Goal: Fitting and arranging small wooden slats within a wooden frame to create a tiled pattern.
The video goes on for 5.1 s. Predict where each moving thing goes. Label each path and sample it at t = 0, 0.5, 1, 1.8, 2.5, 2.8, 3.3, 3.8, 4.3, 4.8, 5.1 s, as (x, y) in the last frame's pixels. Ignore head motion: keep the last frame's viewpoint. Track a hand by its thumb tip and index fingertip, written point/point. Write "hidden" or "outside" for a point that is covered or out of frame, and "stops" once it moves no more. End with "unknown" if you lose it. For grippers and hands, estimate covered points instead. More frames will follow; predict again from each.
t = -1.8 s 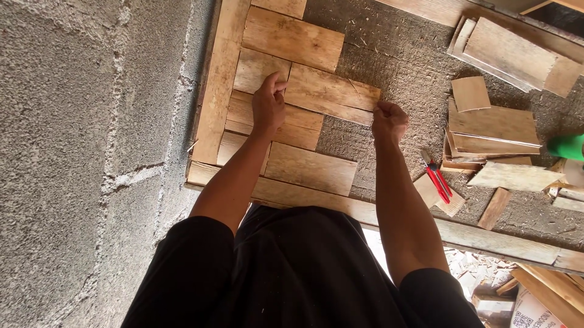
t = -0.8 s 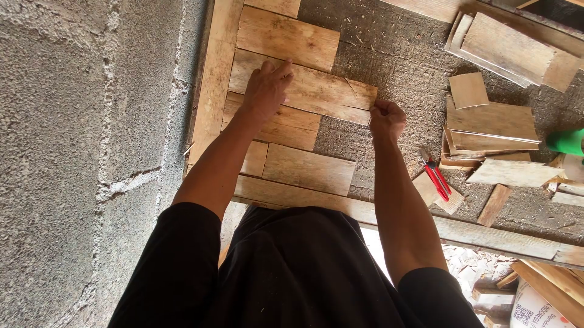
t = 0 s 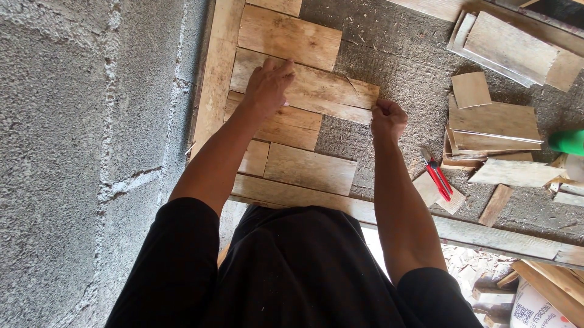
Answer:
left hand: (281, 100)/(292, 76) (282, 100)/(291, 74) (281, 99)/(291, 74) (278, 96)/(291, 74) (279, 99)/(289, 77) (277, 99)/(288, 77) (272, 116)/(266, 97) (273, 135)/(265, 117) (271, 128)/(268, 121) (269, 131)/(278, 108) (267, 130)/(276, 107)
right hand: (374, 107)/(378, 102) (374, 106)/(377, 102) (372, 106)/(376, 102) (372, 106)/(377, 102) (373, 107)/(376, 103) (373, 107)/(377, 103) (361, 121)/(359, 119) (315, 142)/(311, 137) (336, 128)/(343, 114) (350, 125)/(373, 102) (351, 122)/(375, 99)

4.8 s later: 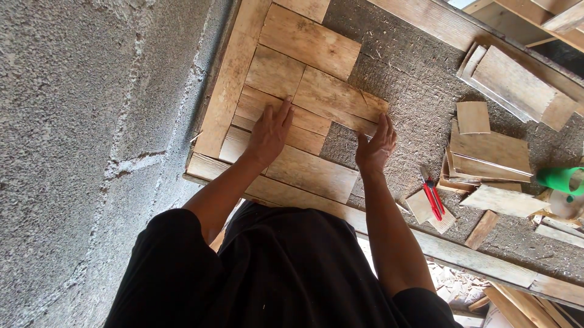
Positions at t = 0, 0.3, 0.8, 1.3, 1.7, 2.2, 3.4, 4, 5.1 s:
left hand: (279, 128)/(290, 107) (276, 127)/(288, 106) (285, 122)/(284, 100) (320, 77)/(322, 44) (319, 70)/(323, 43) (319, 67)/(323, 42) (320, 68)/(325, 43) (324, 73)/(328, 44) (386, 179)/(383, 175)
right hand: (358, 134)/(384, 114) (359, 131)/(385, 112) (358, 135)/(387, 114) (355, 133)/(388, 113) (356, 132)/(388, 112) (354, 132)/(385, 112) (359, 131)/(382, 113) (371, 155)/(405, 140) (476, 135)/(499, 120)

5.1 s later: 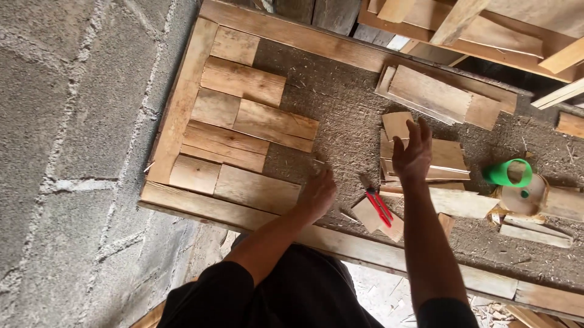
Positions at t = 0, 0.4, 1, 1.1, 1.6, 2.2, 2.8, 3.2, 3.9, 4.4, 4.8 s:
pale wooden slat: (430, 94) (430, 94) (433, 90) (435, 94) (419, 104) (333, 135) (298, 92) (304, 66) (293, 60) stops
left hand: (330, 191)/(328, 188) (333, 188)/(331, 186) (334, 187)/(331, 183) (334, 186)/(330, 185) (331, 191)/(328, 180) (285, 124)/(281, 113) (258, 97)/(250, 89) (242, 77)/(237, 60) (252, 76)/(241, 56) (252, 75)/(244, 58) (252, 76)/(245, 59)
right hand: (396, 137)/(410, 121) (417, 101)/(428, 77) (414, 105)/(425, 68) (420, 98)/(428, 76) (437, 105)/(432, 104) (369, 155)/(353, 116) (331, 112)/(334, 102) (334, 83)/(340, 76) (324, 74)/(329, 70) (322, 76)/(328, 73) (318, 79)/(332, 70)

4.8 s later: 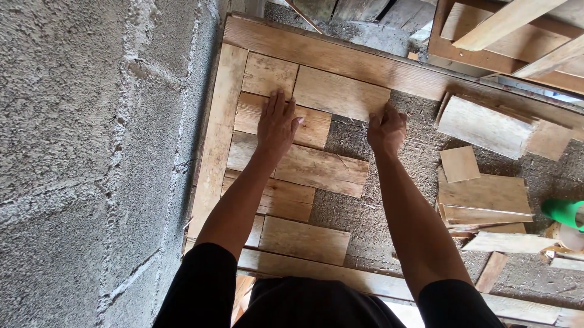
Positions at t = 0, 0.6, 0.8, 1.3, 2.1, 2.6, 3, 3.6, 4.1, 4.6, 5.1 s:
cracked brown wooden slat: (322, 169) (322, 169) (322, 169) (322, 169) (322, 169) (322, 169) (322, 169) (330, 178) (345, 182) stops
pale wooden slat: (341, 94) (342, 93) (341, 94) (341, 94) (353, 97) stops
left hand: (301, 118)/(292, 97) (300, 119)/(294, 97) (301, 119)/(294, 97) (299, 118)/(294, 97) (298, 119)/(293, 98) (289, 118)/(286, 97) (286, 164)/(284, 145) (297, 183)/(294, 163) (307, 202)/(300, 181) (350, 271)/(353, 249) (382, 278)/(387, 254)
right hand: (373, 116)/(389, 105) (364, 118)/(386, 103) (364, 119)/(385, 102) (363, 121)/(386, 102) (372, 128)/(397, 109) (375, 178)/(391, 165) (366, 192)/(382, 177) (358, 202)/(375, 183) (368, 215)/(386, 199) (440, 236)/(449, 232) (447, 209)/(461, 197)

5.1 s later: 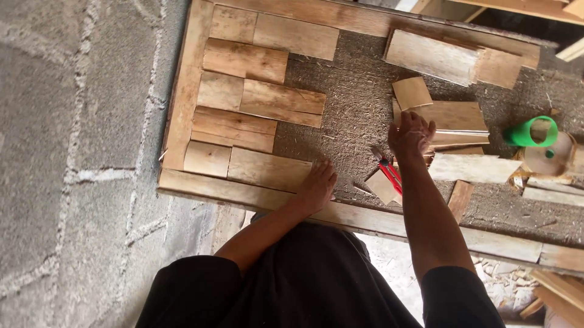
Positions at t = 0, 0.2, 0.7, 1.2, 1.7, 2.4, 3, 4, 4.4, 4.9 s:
tan wooden slat with chipped end: (447, 117) (448, 117) (512, 105) (418, 101) (340, 129) (323, 130) (320, 129) (315, 130) stops
left hand: (333, 198)/(336, 173) (338, 191)/(337, 169) (348, 189)/(344, 166) (346, 178)/(338, 161) (286, 168)/(281, 153) (288, 170)/(280, 152) (288, 169)/(279, 149) stops
right hand: (390, 125)/(402, 113) (405, 128)/(409, 126) (543, 116)/(535, 123) (472, 135)/(470, 128) (382, 149)/(381, 140) (362, 143)/(361, 138) (358, 144)/(359, 139) (349, 153)/(356, 146) (345, 157)/(355, 144) (345, 157)/(355, 144)

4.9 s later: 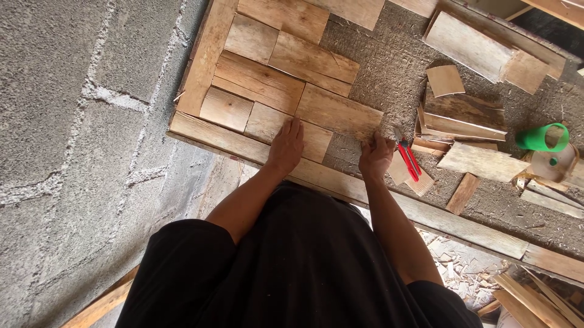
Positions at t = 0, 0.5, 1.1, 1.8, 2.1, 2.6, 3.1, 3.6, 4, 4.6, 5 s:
tan wooden slat with chipped end: (339, 113) (339, 113) (340, 115) (359, 119) stops
dark-stained wooden slat: (466, 110) (466, 110) (466, 110) (466, 110) (466, 110) (465, 109) (470, 122) (470, 137) (531, 149) (410, 115) (377, 109)
left hand: (305, 142)/(299, 121) (305, 143)/(299, 122) (305, 143)/(299, 122) (307, 148)/(302, 129) (328, 166)/(325, 146) (345, 173)/(342, 153) (348, 172)/(348, 152) (346, 170)/(348, 150) (344, 166)/(346, 147) (368, 108)/(359, 90) (329, 104)/(330, 97)
right hand: (364, 144)/(376, 133) (364, 144)/(377, 132) (365, 147)/(378, 133) (437, 119)/(449, 109) (429, 105)/(460, 95) (421, 111)/(461, 94) (447, 135)/(449, 133) (455, 171)/(463, 158) (540, 185)/(530, 186) (441, 160)/(445, 143) (413, 134)/(419, 127)

